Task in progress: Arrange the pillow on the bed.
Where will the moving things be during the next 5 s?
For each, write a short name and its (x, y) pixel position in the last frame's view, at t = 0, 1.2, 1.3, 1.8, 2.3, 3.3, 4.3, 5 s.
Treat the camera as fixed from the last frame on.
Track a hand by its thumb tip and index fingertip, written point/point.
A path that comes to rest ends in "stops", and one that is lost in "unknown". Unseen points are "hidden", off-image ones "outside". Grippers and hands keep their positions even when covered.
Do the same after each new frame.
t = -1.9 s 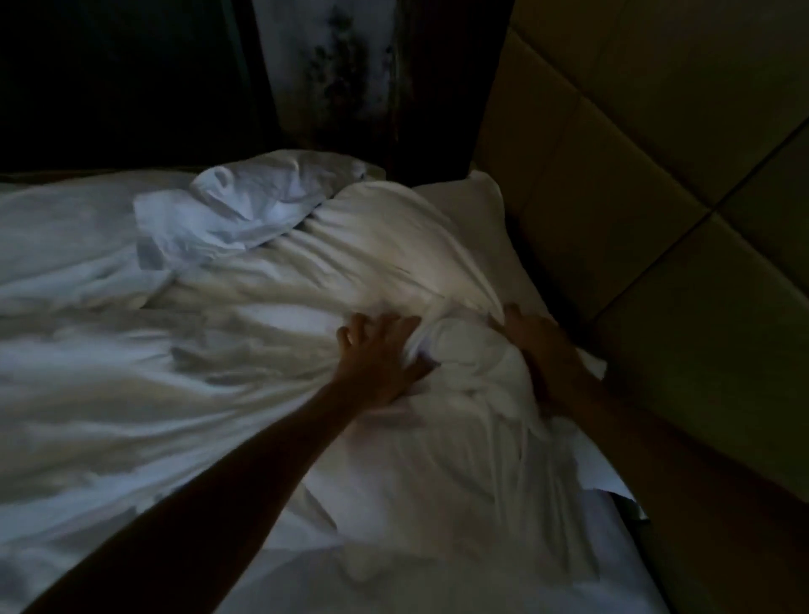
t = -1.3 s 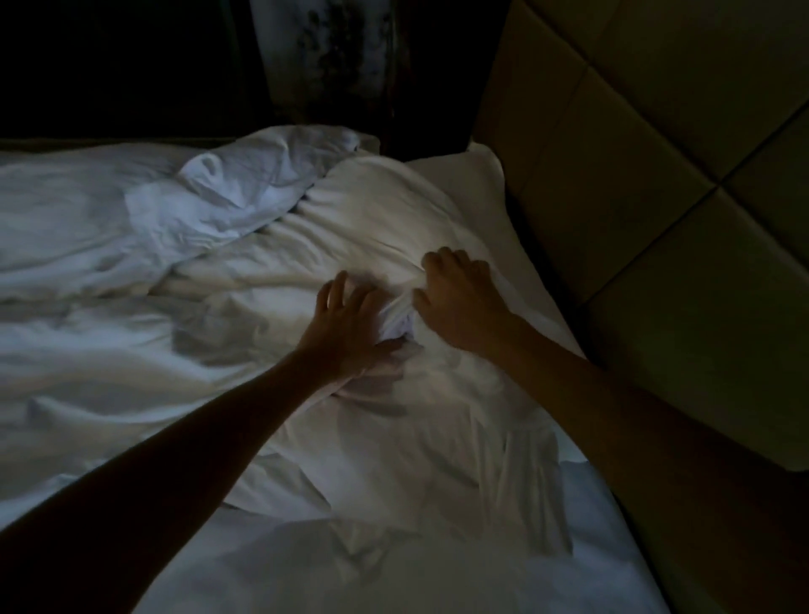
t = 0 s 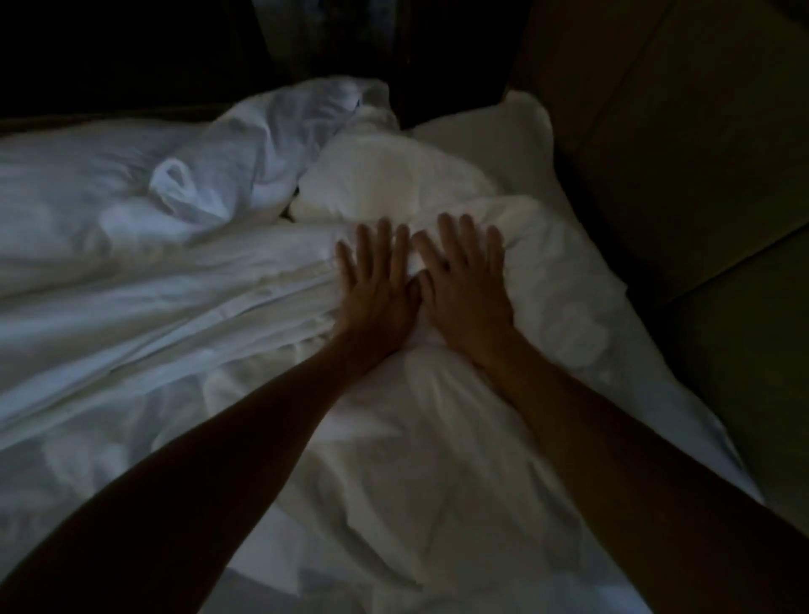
white quilt: (265, 297) (184, 412) (211, 414) (334, 497) (449, 577) (216, 453) outside outside
left hand: (420, 280)/(399, 235) outside/(415, 509) (466, 572)/(437, 480) outside/(621, 556) outside (367, 537)/(320, 458) unknown
right hand: (422, 277)/(423, 243) (445, 555)/(428, 478) (496, 525)/(473, 463) (711, 556)/(699, 544) outside (446, 500)/(430, 427) unknown

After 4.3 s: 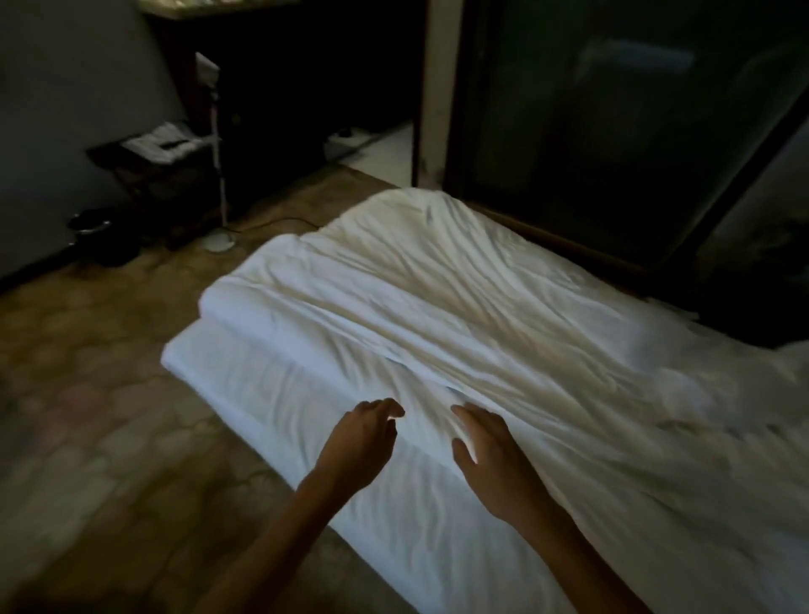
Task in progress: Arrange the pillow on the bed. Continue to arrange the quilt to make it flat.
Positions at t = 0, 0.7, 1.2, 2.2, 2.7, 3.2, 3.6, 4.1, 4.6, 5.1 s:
white quilt: (518, 342) (518, 342) (518, 342) (518, 342) (518, 342) (518, 342) (518, 342) (417, 204) (407, 195) (405, 171)
left hand: (392, 421)/(403, 411) (117, 275)/(129, 269) (111, 211)/(123, 212) (294, 230)/(302, 227) (320, 218)/(323, 222) (354, 182)/(359, 184) (398, 188)/(408, 191) (422, 195)/(438, 199) (416, 183)/(418, 189) (395, 161)/(400, 167)
right hand: (456, 436)/(454, 401) (141, 278)/(147, 261) (122, 219)/(131, 214) (310, 230)/(318, 227) (323, 225)/(333, 223) (359, 192)/(370, 193) (395, 183)/(404, 191) (421, 184)/(425, 194) (414, 183)/(403, 189) (370, 176)/(367, 177)

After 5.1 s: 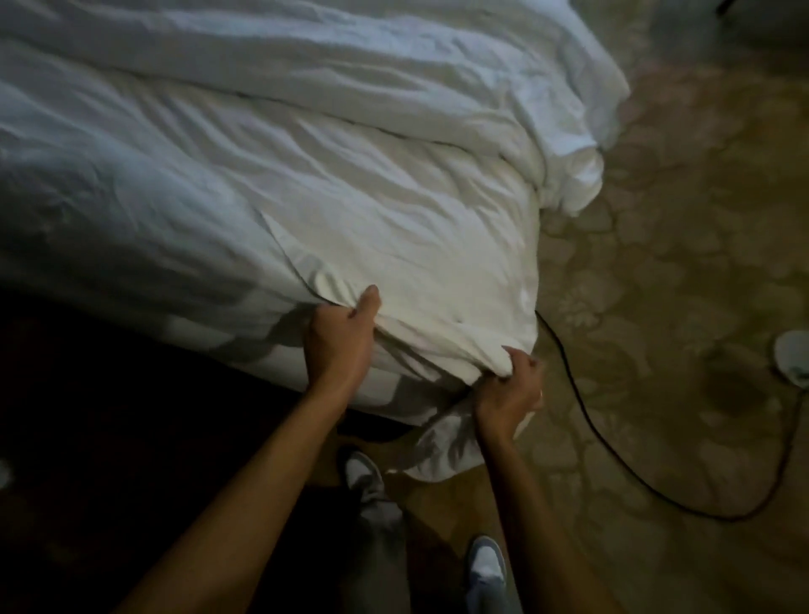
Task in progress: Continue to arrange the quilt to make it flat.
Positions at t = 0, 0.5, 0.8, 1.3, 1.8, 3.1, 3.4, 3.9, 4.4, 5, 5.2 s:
white quilt: (303, 190) (364, 172) (379, 175) (398, 163) (388, 180) (292, 156) (317, 137) (304, 149) (203, 121) (164, 112) (166, 125)
left hand: (374, 285)/(368, 324) (401, 242)/(401, 229) (417, 202)/(401, 214) (461, 102)/(454, 80) (444, 134)/(442, 121) (125, 73)/(114, 68) outside (173, 55)/(172, 52) outside outside outside
right hand: (497, 369)/(497, 350) (540, 275)/(532, 270) (555, 250)/(548, 249) (549, 156)/(568, 143) (487, 152)/(503, 139) (183, 69)/(207, 85) outside (245, 53)/(258, 47) (47, 58)/(67, 45) outside outside

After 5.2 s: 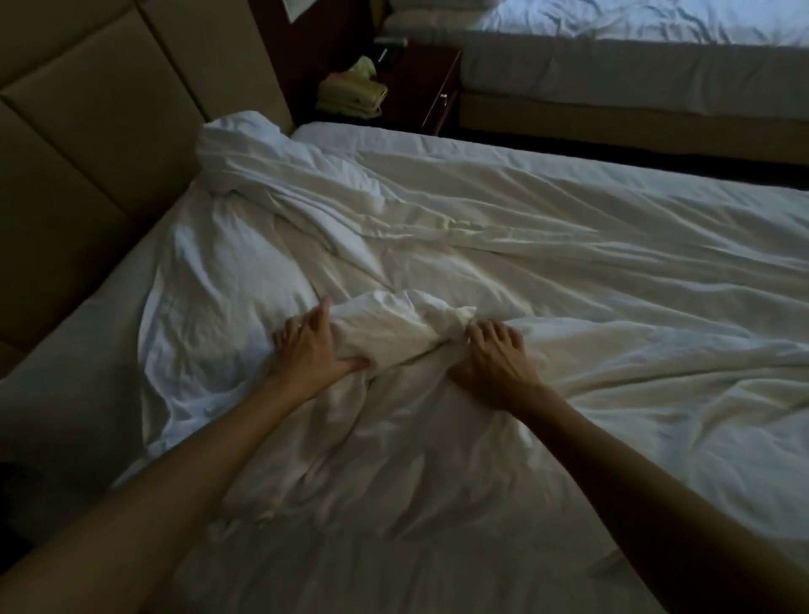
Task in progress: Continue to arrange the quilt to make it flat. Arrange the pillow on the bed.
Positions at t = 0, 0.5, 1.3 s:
white quilt: (468, 342) (420, 307) (375, 302)
left hand: (364, 358)/(325, 303) (261, 268)/(247, 252) (298, 286)/(296, 271)
right hand: (451, 365)/(472, 327) (363, 308)/(399, 283) (332, 285)/(345, 288)

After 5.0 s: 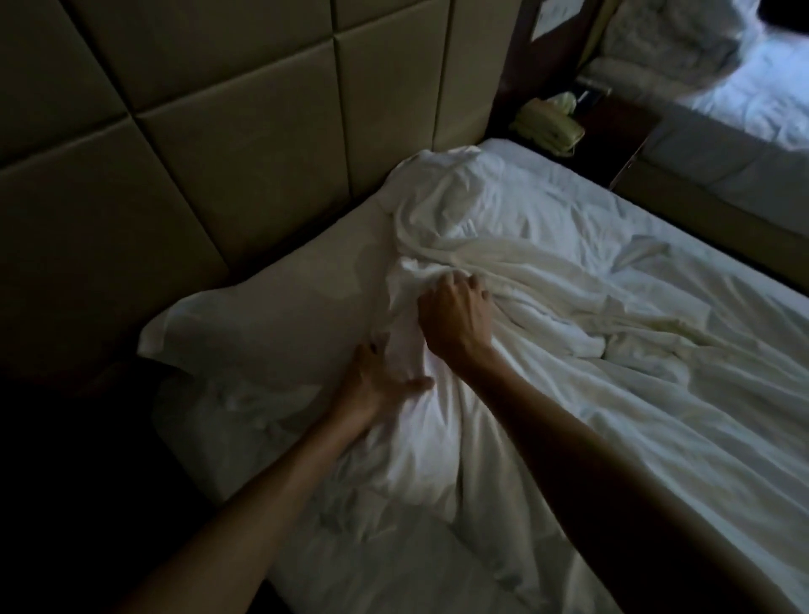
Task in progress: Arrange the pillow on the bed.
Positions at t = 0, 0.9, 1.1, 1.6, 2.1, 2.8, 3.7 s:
white quilt: (594, 380) (544, 318) (548, 323) (574, 334) outside outside hidden
left hand: (434, 377)/(378, 334) (426, 356)/(384, 331) (426, 358)/(387, 332) (433, 368)/(420, 350) outside outside unknown
right hand: (428, 293)/(440, 289) (416, 238)/(454, 216) (438, 234)/(456, 222) (450, 233)/(456, 209) outside outside unknown

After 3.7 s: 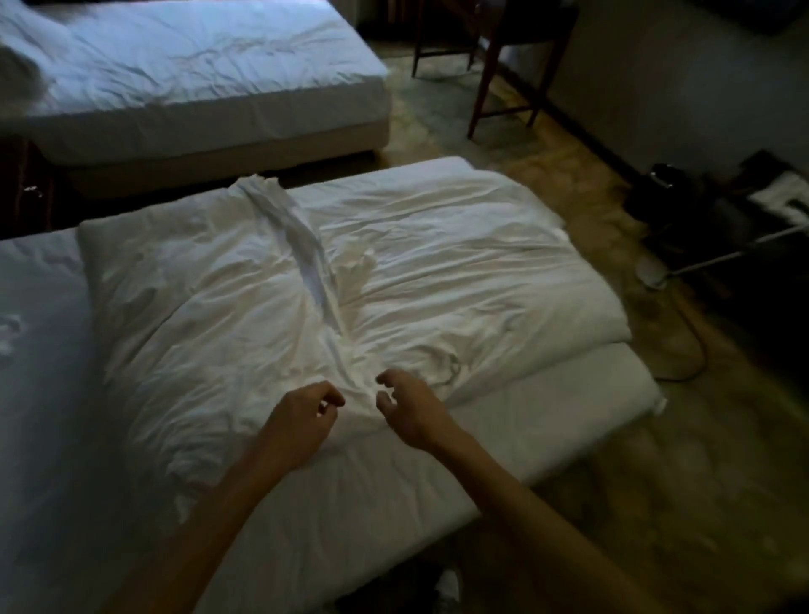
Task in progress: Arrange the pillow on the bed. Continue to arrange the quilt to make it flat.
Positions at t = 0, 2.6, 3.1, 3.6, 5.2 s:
white quilt: (354, 297) (575, 252) (543, 226) (415, 276) (380, 285)
left hand: (332, 408)/(344, 405) (636, 265)/(617, 262) (575, 198)/(578, 201) (423, 322)/(425, 329) (470, 302)/(471, 319)
right hand: (376, 392)/(378, 380) (639, 277)/(642, 275) unknown

